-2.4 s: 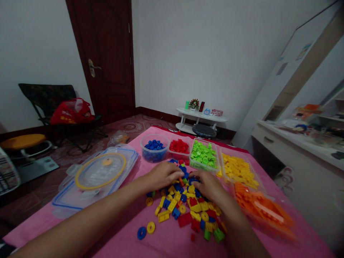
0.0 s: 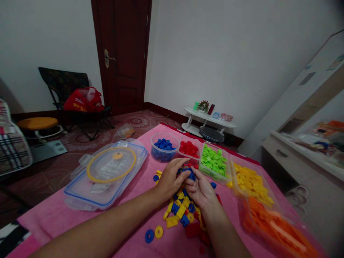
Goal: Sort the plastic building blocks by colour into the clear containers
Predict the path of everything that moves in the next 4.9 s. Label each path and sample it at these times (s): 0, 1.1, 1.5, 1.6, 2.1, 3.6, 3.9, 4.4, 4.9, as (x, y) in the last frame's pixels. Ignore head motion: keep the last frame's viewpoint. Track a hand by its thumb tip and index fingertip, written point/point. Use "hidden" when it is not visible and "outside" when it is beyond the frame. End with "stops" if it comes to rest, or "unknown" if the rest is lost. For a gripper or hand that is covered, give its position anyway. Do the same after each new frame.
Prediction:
pile of mixed-colour building blocks: (184, 209) (184, 209) (205, 211) (200, 199) (198, 211) (192, 200) (189, 197) (199, 203) (198, 200)
left hand: (189, 171)/(191, 161) (182, 180)/(186, 179) (200, 197)/(205, 191) (213, 232)/(223, 219) (191, 174)/(193, 170) outside (222, 245)/(223, 233) (195, 191)/(199, 187) (187, 179)/(187, 177)
right hand: (190, 167)/(189, 168) (211, 172)/(210, 170) (223, 198)/(215, 186) (225, 194)/(218, 181) (207, 186)/(201, 175) (252, 175)/(251, 168) (239, 176)/(236, 170) (222, 200)/(217, 193) (207, 184)/(203, 177)

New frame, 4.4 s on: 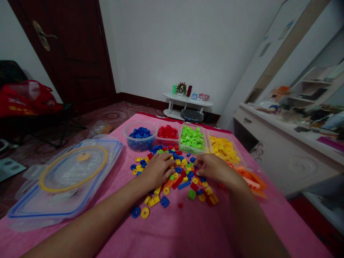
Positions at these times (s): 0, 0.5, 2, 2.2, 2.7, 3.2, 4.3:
left hand: (174, 170)/(178, 165) (165, 161)/(166, 159) (172, 179)/(172, 166) stops
right hand: (199, 170)/(194, 166) (185, 160)/(182, 155) (213, 155)/(214, 149) (216, 155)/(214, 147) (209, 161)/(207, 146) (216, 155)/(213, 149) (216, 150)/(216, 150)

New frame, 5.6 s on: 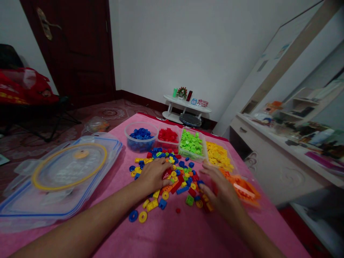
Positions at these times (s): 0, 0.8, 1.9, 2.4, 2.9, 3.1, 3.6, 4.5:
pile of mixed-colour building blocks: (174, 182) (163, 186) (167, 184) stops
handful of blue blocks: hidden hidden hidden (174, 157) (164, 137) (151, 121) hidden hidden
left hand: (171, 183)/(172, 170) (173, 176)/(172, 167) (168, 157)/(168, 159) (178, 143)/(183, 154) (170, 130)/(172, 132) (158, 121)/(159, 121) (171, 155)/(176, 152) (170, 155)/(173, 154)
right hand: (203, 184)/(200, 171) (180, 175)/(174, 172) (191, 168)/(187, 165) (186, 153)/(185, 153) (193, 147)/(190, 146) (194, 147)/(191, 148) (179, 162)/(174, 153) (178, 156)/(176, 152)

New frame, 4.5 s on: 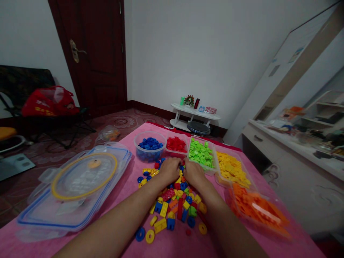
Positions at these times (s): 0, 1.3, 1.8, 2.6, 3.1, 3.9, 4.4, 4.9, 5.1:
handful of red blocks: hidden hidden (191, 184) (194, 168) (184, 169) hidden hidden hidden hidden
left hand: (178, 167)/(182, 165) (178, 168)/(184, 168) (182, 188)/(188, 185) (193, 169)/(190, 173) (187, 158)/(193, 163) (180, 174)/(182, 173) (181, 183)/(181, 179) (168, 197)/(169, 189) (172, 187)/(172, 182)
right hand: (187, 167)/(184, 163) (187, 169)/(185, 167) (195, 190)/(193, 186) (195, 172)/(193, 167) (197, 162)/(196, 157) (195, 175)/(191, 174) (197, 185)/(192, 178) (195, 193)/(188, 184) (191, 200)/(183, 195)

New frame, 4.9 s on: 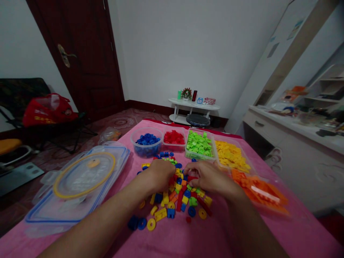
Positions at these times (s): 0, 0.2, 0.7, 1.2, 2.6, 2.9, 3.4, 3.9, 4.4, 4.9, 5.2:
pile of mixed-colour building blocks: (174, 193) (174, 193) (174, 193) (174, 193) (174, 193) (174, 193) (174, 193) (174, 193) (174, 193) (171, 185) (165, 189)
handful of red blocks: hidden (172, 174) (182, 166) hidden hidden hidden hidden hidden hidden hidden hidden
handful of blue blocks: hidden hidden hidden hidden (193, 162) (192, 165) (196, 154) hidden hidden hidden hidden
left hand: (166, 188)/(168, 180) (170, 178)/(170, 174) (184, 151)/(191, 161) unknown
right hand: (193, 181)/(186, 173) (190, 188)/(182, 185) (187, 160)/(184, 151) (202, 151)/(199, 148) (194, 163)/(191, 158) (192, 166)/(191, 164) (192, 153)/(192, 150) (191, 152)/(188, 148) (178, 162)/(175, 159) (142, 207)/(142, 200) (156, 176)/(160, 173)

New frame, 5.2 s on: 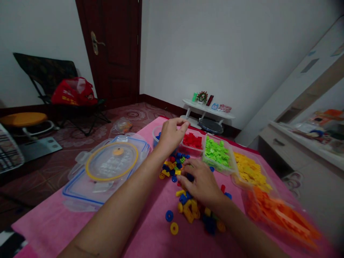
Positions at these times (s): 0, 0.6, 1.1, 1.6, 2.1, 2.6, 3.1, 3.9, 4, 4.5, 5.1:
pile of mixed-colour building blocks: (191, 193) (191, 195) (206, 190) (198, 201) (214, 192) (211, 190) (213, 202) stops
left hand: (187, 123)/(191, 124) (188, 124)/(192, 126) (190, 125)/(193, 127) (195, 131)/(197, 134) (194, 136)/(195, 139) (194, 138)/(195, 141) (195, 159)/(195, 162) (194, 180)/(198, 171) (193, 179)/(198, 173) (191, 174)/(198, 174) (200, 153)/(208, 160)
right hand: (179, 177)/(181, 175) (184, 166)/(185, 166) (157, 173)/(157, 163) (189, 186)/(189, 176) (180, 186)/(179, 178) (176, 172)/(175, 166) (224, 175)/(219, 175) (210, 185)/(207, 181) (210, 186)/(208, 186) (207, 171)/(205, 170) (209, 162)/(207, 159)

